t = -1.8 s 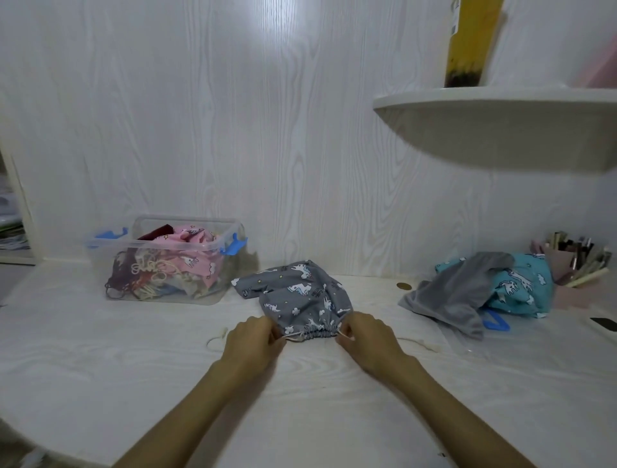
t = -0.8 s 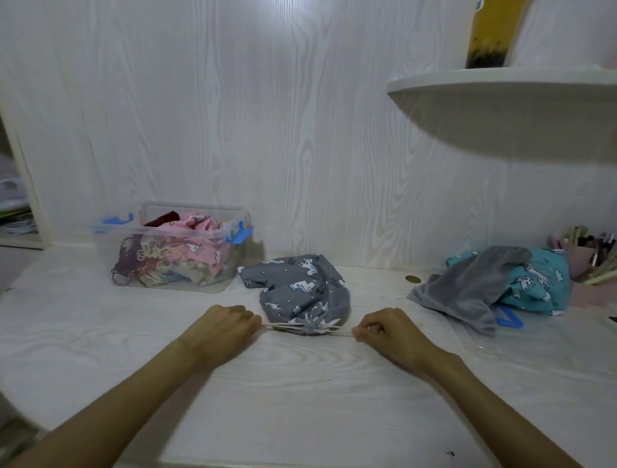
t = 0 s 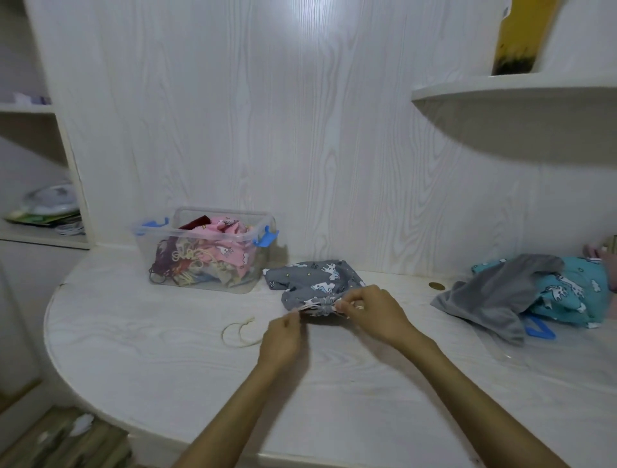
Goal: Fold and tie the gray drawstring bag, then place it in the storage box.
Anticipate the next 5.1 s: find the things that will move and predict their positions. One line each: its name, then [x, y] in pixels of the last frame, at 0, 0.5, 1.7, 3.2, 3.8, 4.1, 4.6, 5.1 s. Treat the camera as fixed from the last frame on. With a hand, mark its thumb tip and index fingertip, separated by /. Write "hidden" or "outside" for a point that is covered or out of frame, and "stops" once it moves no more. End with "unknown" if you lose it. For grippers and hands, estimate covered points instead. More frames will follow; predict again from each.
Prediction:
dark gray patterned drawstring bag: [318, 288] [323, 269] [339, 282] [321, 281] [322, 280] [327, 280] [330, 284] [334, 283]
left hand: [299, 307]/[306, 330] [295, 233]/[303, 239] [348, 246]/[355, 254] [341, 240]/[346, 247] [342, 251]/[347, 248] [339, 250]/[341, 242] [347, 249]/[344, 246] [349, 243]/[346, 240]
right hand: [335, 302]/[334, 312] [333, 246]/[333, 256] [360, 247]/[375, 264] [360, 235]/[358, 239] [339, 256]/[336, 249] [340, 252]/[346, 252] [349, 252]/[344, 259] [358, 260]/[345, 264]

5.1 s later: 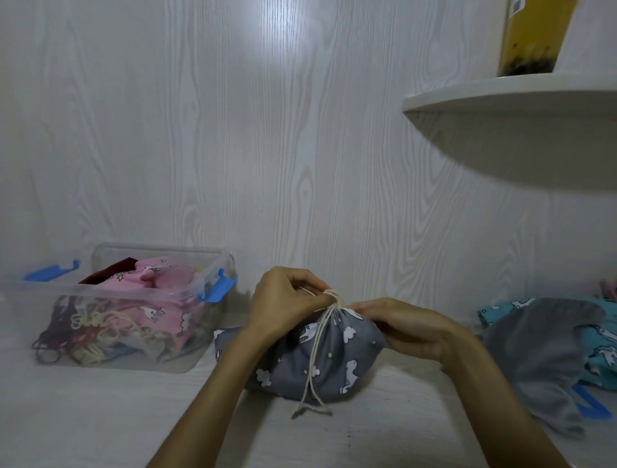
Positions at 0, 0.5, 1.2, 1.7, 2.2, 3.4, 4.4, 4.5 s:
dark gray patterned drawstring bag: [316, 357] [321, 369] [321, 356] [326, 351] [325, 347] [317, 370] [311, 382] [311, 387]
left hand: [336, 297]/[333, 293] [345, 309]/[339, 307] [339, 289]/[333, 286] [335, 291]/[338, 284] [328, 264]/[342, 277] [327, 278]/[333, 293] [311, 295]/[315, 308] [308, 299]/[317, 318]
right hand: [349, 319]/[330, 324] [374, 278]/[372, 300] [345, 293]/[336, 305] [349, 286]/[344, 295] [353, 289]/[373, 297] [353, 318]/[345, 327] [323, 346]/[341, 352] [322, 360]/[337, 363]

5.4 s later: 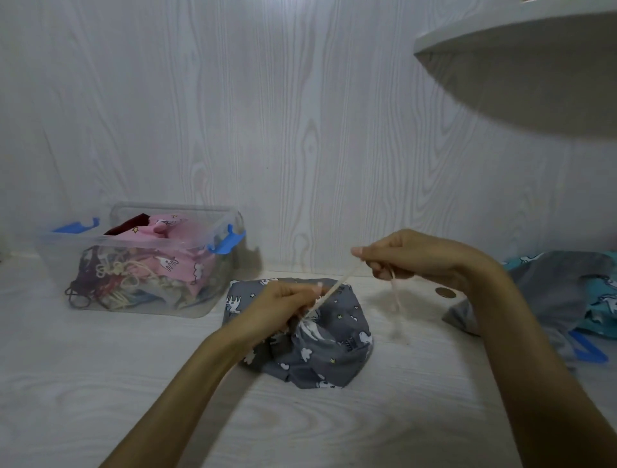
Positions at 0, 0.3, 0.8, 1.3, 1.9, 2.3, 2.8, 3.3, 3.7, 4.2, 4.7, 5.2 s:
dark gray patterned drawstring bag: [310, 340] [314, 343] [311, 344] [310, 339] [307, 338] [309, 329] [313, 329] [312, 313] [318, 311] [305, 336] [311, 337] [219, 173]
left hand: [319, 284]/[332, 307] [342, 309]/[361, 328] [319, 283]/[335, 307] [312, 278]/[319, 275] [311, 293]/[311, 287] [301, 276]/[294, 264] [300, 269]/[298, 265] [281, 258]/[283, 250] [294, 267]/[297, 261] [287, 304]/[277, 308] [292, 331]/[293, 304] [186, 153]/[185, 147]
right hand: [348, 255]/[373, 274] [315, 240]/[300, 247] [330, 295]/[327, 300] [353, 288]/[343, 306] [315, 292]/[303, 293] [303, 279]/[302, 283] [296, 280]/[292, 281] [337, 259]/[339, 266] [347, 248]/[351, 255] [330, 321]/[338, 303] [335, 328]/[342, 328] [259, 158]/[240, 145]

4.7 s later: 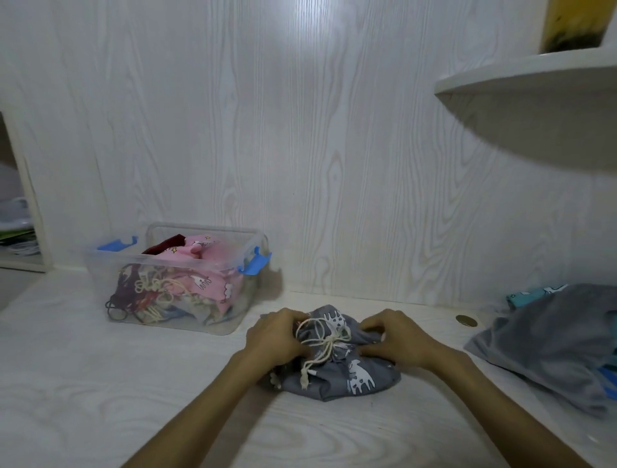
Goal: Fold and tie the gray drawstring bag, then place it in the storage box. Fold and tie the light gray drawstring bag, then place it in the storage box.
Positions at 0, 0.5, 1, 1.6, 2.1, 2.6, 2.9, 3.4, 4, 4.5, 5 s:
dark gray patterned drawstring bag: [333, 359] [251, 200] [205, 246] [211, 241] [198, 243] stops
plain light gray drawstring bag: [554, 340] [554, 340] [554, 340] [554, 340] [554, 340] outside outside [482, 267] [374, 348] [384, 332] [393, 370]
left hand: [315, 352]/[315, 325] [227, 183]/[226, 178] [184, 235]/[186, 218] [199, 229]/[198, 222] [439, 327]/[442, 320] [593, 382]/[544, 354] [540, 314]/[548, 315] [376, 266]/[392, 275] [346, 368]/[339, 339] [334, 298]/[323, 299] [309, 367]/[295, 376]
right hand: [356, 351]/[363, 352] [291, 188]/[275, 177] [228, 246]/[231, 258] [249, 251]/[241, 244] [537, 345]/[514, 336] [573, 307]/outside [603, 301]/[590, 297] [443, 277]/[461, 264] [423, 357]/[390, 323] [417, 364]/[418, 369] [443, 361]/[450, 381]

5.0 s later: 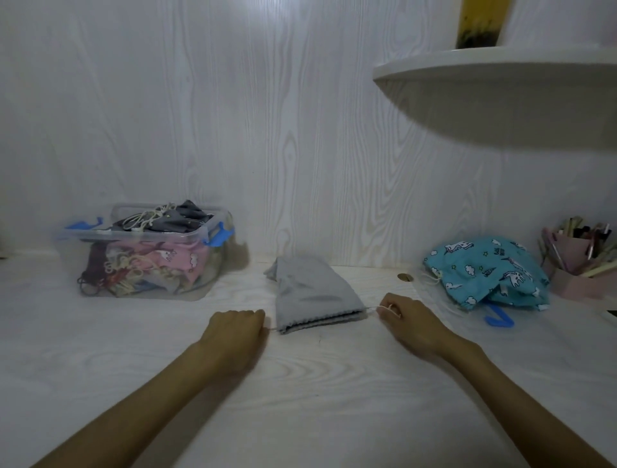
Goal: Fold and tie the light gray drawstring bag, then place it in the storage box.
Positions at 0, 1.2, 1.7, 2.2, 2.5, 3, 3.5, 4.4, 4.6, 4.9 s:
plain light gray drawstring bag: [312, 294] [302, 287] [302, 287] [299, 284] [298, 290] [293, 289] [297, 276] [298, 265] [298, 270] [311, 288]
left hand: [269, 318]/[257, 325] [209, 308]/[208, 313] [285, 317]/[278, 315] [288, 308]/[269, 316] [275, 312]/[259, 320] [276, 320]/[271, 345] [276, 246]/[283, 249] [298, 217]/[308, 225] [314, 235]/[322, 243] [338, 280]/[346, 293]
right hand: [376, 305]/[380, 319] [390, 314]/[398, 327] [321, 323]/[324, 317] [316, 310]/[321, 322] [318, 322]/[318, 326] [307, 309]/[306, 318] [314, 259]/[310, 265] [322, 269]/[325, 276] [324, 271]/[333, 283] [330, 230]/[347, 245]

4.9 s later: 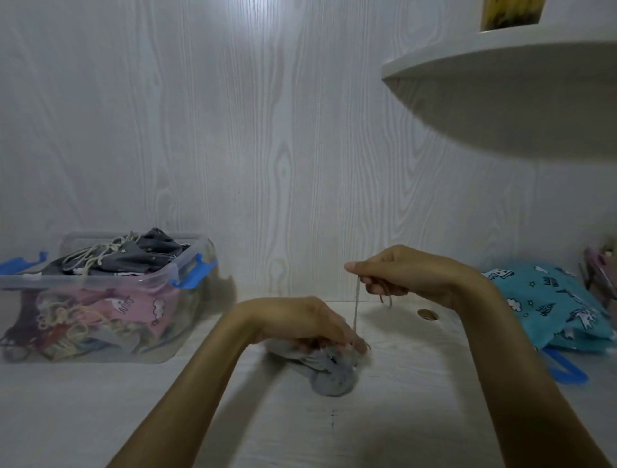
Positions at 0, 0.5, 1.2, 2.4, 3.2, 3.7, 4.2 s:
plain light gray drawstring bag: [323, 364] [320, 346] [300, 325] [301, 326] [301, 333] [299, 317] [298, 330]
left hand: [356, 336]/[369, 357] [345, 294]/[345, 325] [323, 277]/[327, 273] [314, 270]/[313, 267] [319, 276]/[321, 274] [282, 257]/[286, 264] [269, 240]/[289, 271]
right hand: [341, 266]/[366, 287] [352, 280]/[342, 270] [335, 300]/[335, 311] [329, 268]/[332, 273] [324, 299]/[314, 303] [344, 269]/[343, 276] [314, 285]/[311, 283]

